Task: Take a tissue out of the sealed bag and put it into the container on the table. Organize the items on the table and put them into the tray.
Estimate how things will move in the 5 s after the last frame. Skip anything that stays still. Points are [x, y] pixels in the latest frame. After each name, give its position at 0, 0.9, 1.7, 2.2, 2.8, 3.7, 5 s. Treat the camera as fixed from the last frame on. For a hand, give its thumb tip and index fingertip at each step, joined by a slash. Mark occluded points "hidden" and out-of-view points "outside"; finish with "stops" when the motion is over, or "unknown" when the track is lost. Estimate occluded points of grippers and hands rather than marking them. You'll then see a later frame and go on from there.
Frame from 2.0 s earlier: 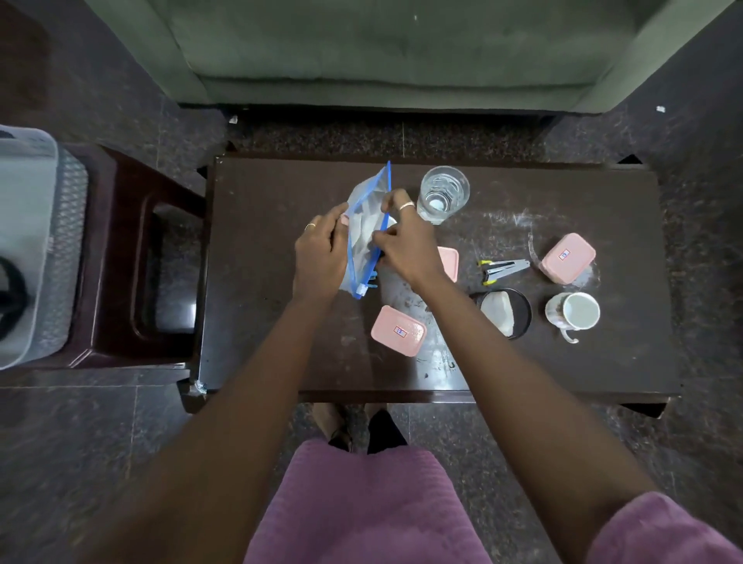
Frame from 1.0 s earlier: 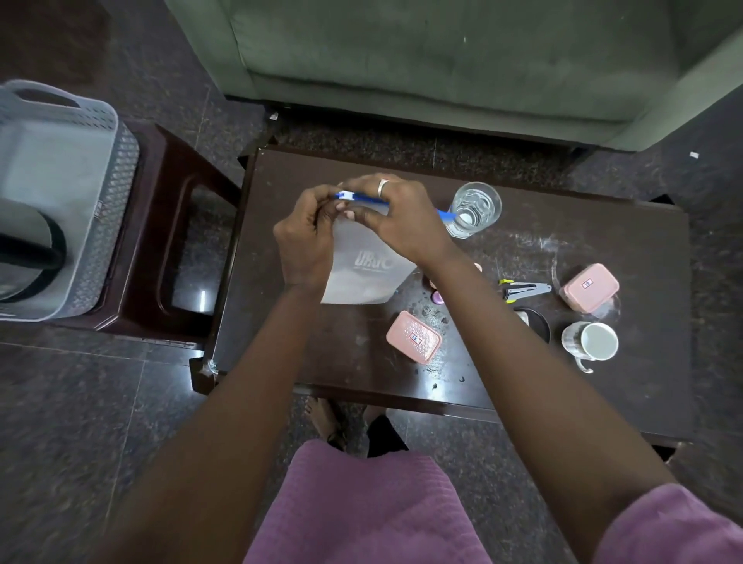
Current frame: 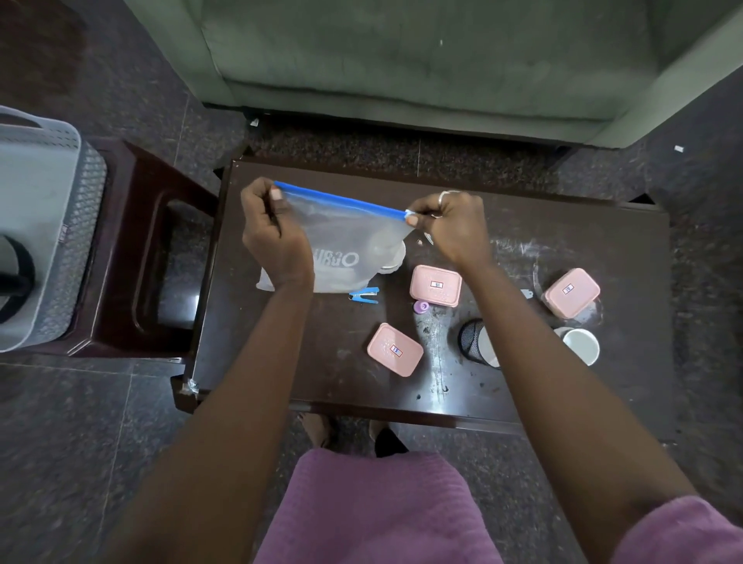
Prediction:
clear zip bag with blue seal: [337, 241] [338, 272] [352, 270] [378, 251] [364, 257] [292, 252] [274, 270]
left hand: [268, 192]/[275, 188] [306, 197]/[273, 166] [356, 193]/[352, 198] [323, 235]/[299, 232] [327, 262]/[301, 210] [240, 228]/[241, 225] [341, 270]/[329, 246]
right hand: [410, 219]/[407, 214] [381, 228]/[378, 232] [394, 282]/[399, 273] [395, 248]/[392, 238] [397, 261]/[436, 209] [333, 220]/[336, 228] [363, 289]/[376, 267]

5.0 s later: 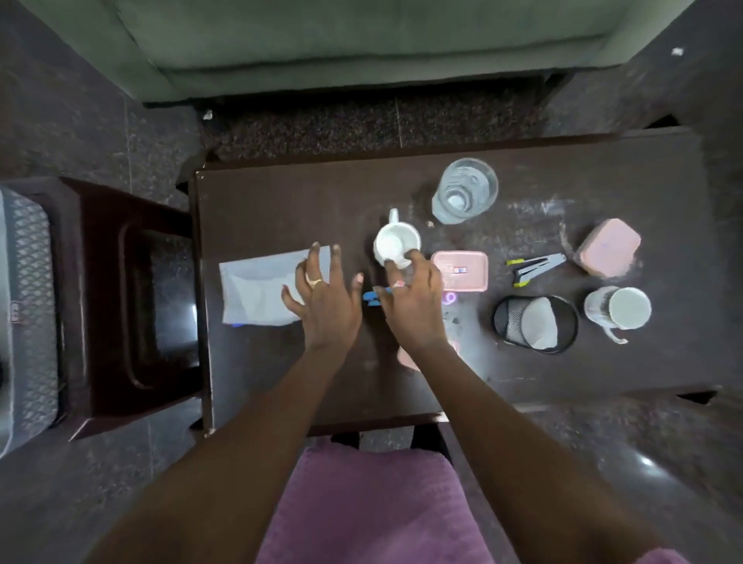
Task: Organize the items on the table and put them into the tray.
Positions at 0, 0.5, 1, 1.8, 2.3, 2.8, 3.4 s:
black mesh holder with tissue: [535, 323] [533, 314] [553, 217] [504, 176] [506, 174] [515, 180] [515, 180]
white mug: [620, 308] [620, 308] [620, 308] [620, 308] [620, 308] [620, 308] [594, 299]
left hand: [354, 277]/[334, 251] [462, 244]/[443, 203] [489, 221]/[470, 150] [476, 205]/[456, 146] [473, 205]/[451, 143] [457, 248]/[408, 206] [424, 253]/[382, 226]
right hand: [384, 293]/[393, 266] [495, 338]/[523, 291] [530, 243]/[553, 188] [492, 208]/[503, 146] [489, 208]/[511, 135] [543, 284]/[591, 243] [597, 315]/[599, 290]

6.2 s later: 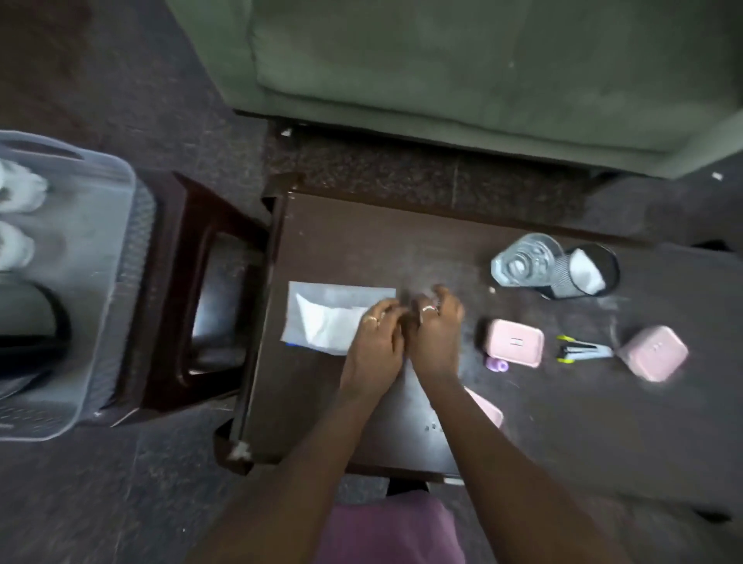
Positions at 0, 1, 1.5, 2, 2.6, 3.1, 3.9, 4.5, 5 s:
pink lidded box: [486, 409] [443, 369] [44, 232] [43, 224] [29, 231] [30, 240] stops
pink lidded box: [514, 343] [458, 306] [140, 179] [81, 189] [93, 198] [103, 193] stops
pink lidded box: [654, 354] [654, 354] [654, 354] [654, 354] [654, 354] [654, 354] [654, 354] [665, 347] [572, 366]
grey and yellow stapler: [584, 350] [584, 350] [584, 350] [584, 350] [584, 350] [584, 350] [584, 350] [605, 354] [529, 339]
left hand: [396, 327]/[398, 304] [435, 392]/[428, 339] [89, 239]/outside [74, 229]/outside [32, 247]/[1, 225] [122, 244]/[110, 198] [573, 350]/[577, 332] [584, 350]/[587, 340] [511, 341]/[515, 323]
right hand: [420, 313]/[421, 296] [464, 340]/[475, 285] [153, 228]/[150, 161] [98, 216]/[84, 166] [103, 196]/[90, 185] [195, 225]/[189, 212] [600, 366]/[605, 359] [637, 347]/[678, 341] [554, 393]/[587, 359]

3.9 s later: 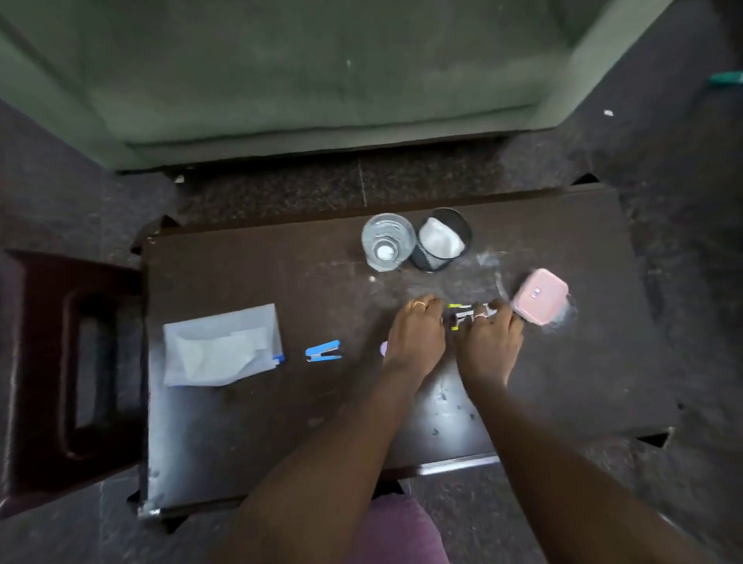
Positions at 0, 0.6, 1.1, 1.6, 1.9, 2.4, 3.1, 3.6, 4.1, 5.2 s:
pink lidded box: [540, 297] [544, 286] [453, 330] [156, 322] outside outside outside outside outside outside
grey and yellow stapler: [467, 314] [490, 309] [403, 316] [91, 319] outside outside outside outside stops
small blue stapler: [323, 351] [323, 351] [323, 351] [323, 351] [323, 351] [323, 351] [323, 351] [323, 351] [323, 351] [314, 333]
small purple-capped bottle: [384, 348] [384, 348] [384, 348] [384, 348] [384, 348] [384, 348] [384, 348] [384, 348] [384, 348] [255, 305]
left hand: [435, 315]/[441, 297] [468, 311]/[473, 300] [387, 323]/[391, 303] [91, 345]/[78, 323] outside outside outside outside [61, 358]/[48, 338] [307, 341]/[307, 319]
right hand: [471, 323]/[477, 314] [517, 294]/[555, 278] [441, 362]/[464, 319] [170, 352]/[164, 297] outside outside outside outside [131, 331]/[132, 310] [334, 326]/[332, 316]

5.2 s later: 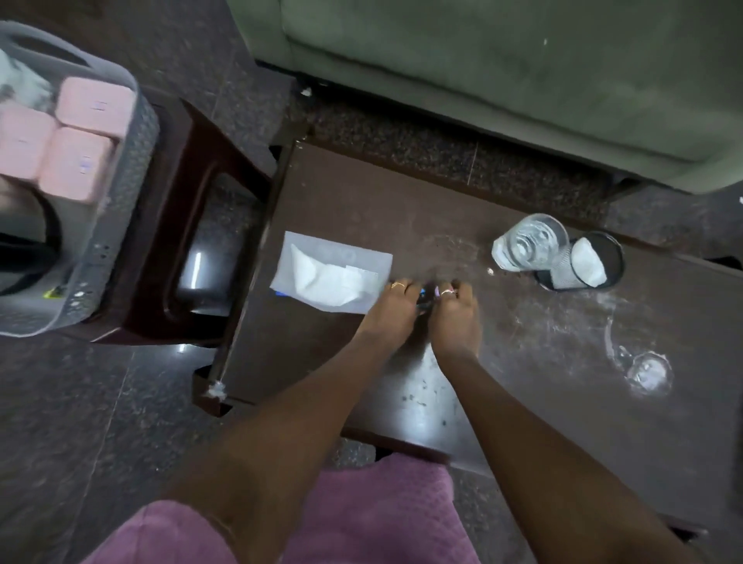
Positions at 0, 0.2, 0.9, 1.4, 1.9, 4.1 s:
clear zip bag with blue seal: [332, 274] [332, 274] [332, 274] [332, 274] [316, 270] [59, 133]
small blue stapler: [423, 298] [349, 240] [193, 236] [64, 232] [64, 232] hidden
small purple-capped bottle: [378, 247] [362, 229] [83, 189] [94, 188] [103, 187] hidden
left hand: [414, 302]/[419, 281] [344, 247]/[339, 223] [67, 210]/[62, 191] [101, 206]/[95, 174] [287, 267]/[289, 239] [74, 197]/[56, 230]
right hand: [446, 299]/[443, 289] [366, 234]/[368, 223] [77, 184]/[81, 183] [130, 177]/[125, 170] [326, 264]/[326, 249] [108, 102]/[100, 72]

